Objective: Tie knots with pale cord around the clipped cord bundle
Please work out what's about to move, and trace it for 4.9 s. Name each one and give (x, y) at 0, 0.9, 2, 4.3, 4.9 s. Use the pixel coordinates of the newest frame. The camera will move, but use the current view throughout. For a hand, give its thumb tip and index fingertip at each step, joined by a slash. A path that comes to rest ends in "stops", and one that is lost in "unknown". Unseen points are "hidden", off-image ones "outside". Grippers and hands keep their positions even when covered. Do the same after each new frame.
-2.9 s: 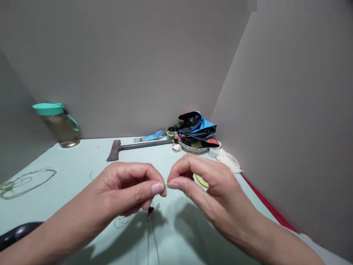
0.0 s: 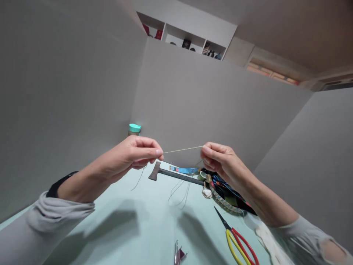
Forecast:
pale green cord with knotted end: (143, 169) (166, 162) (192, 175) hidden outside
loose pale green cord strand: (190, 149) (226, 147) (232, 172) (233, 203) (221, 260)
left hand: (167, 155)/(162, 161) (173, 159)/(167, 167) (161, 175)/(148, 183) unknown
right hand: (199, 147)/(208, 161) (258, 142)/(261, 153) (258, 160)/(263, 174) (268, 212)/(297, 236) unknown

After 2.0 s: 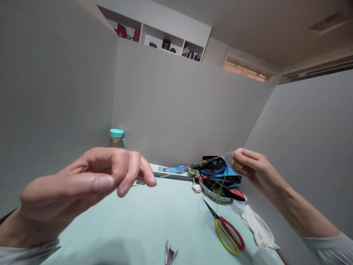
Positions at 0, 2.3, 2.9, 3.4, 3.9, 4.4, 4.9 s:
pale green cord with knotted end: (157, 179) hidden outside hidden hidden (87, 249) outside
loose pale green cord strand: (216, 166) (219, 195) (209, 253) (233, 227) (231, 205) (123, 173) (123, 173)
right hand: (231, 152)/(238, 164) (241, 199)/(265, 217) outside (294, 258)/outside (232, 207)/(248, 211) (143, 145)/(145, 137) outside

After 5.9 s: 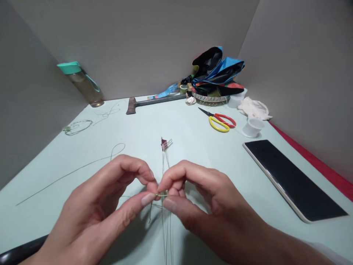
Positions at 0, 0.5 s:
left hand: (153, 183)/(151, 183) (163, 185)/(156, 189)

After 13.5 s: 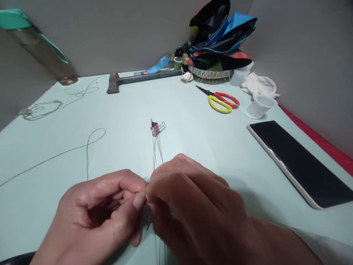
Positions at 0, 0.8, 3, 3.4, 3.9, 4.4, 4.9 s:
pale green cord with knotted end: (147, 196) (148, 194) (149, 193) (148, 193) (149, 193) (147, 186) (147, 191)
left hand: (141, 192)/(144, 217) (146, 197)/(150, 210) (152, 193)/(151, 199) (157, 186)/(153, 193) (147, 189)/(145, 218) (139, 182)/(143, 207) (146, 184)/(144, 217)
right hand: (154, 197)/(159, 214) (157, 196)/(158, 208) (159, 193)/(155, 201) (160, 196)/(156, 203) (160, 195)/(158, 201) (158, 195)/(154, 205) (162, 191)/(150, 203)

